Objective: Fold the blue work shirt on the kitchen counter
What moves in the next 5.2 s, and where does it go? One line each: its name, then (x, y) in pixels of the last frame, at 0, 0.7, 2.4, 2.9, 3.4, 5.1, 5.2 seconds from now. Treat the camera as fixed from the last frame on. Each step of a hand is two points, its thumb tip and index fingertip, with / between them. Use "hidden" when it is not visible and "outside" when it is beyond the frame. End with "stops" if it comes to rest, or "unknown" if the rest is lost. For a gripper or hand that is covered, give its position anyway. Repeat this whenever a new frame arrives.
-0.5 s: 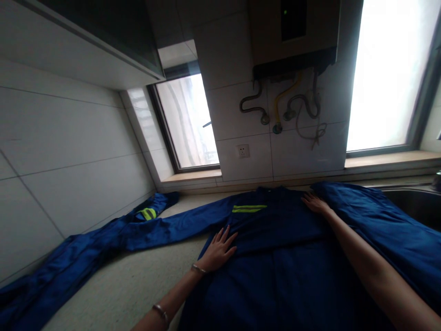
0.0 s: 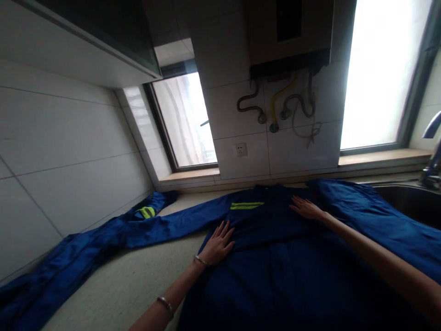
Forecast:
blue work shirt with yellow stripes: (273, 250) (273, 250) hidden (278, 267) (280, 272) (279, 263) (279, 263)

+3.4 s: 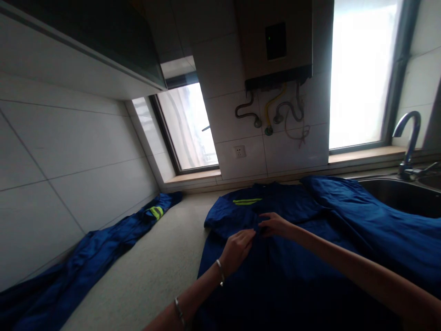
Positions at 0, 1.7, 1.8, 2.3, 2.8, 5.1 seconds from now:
left hand: (251, 242)/(257, 236) (219, 218)/(223, 216) (218, 218)/(222, 217) (228, 218)/(232, 214) (253, 234)/(263, 223) unknown

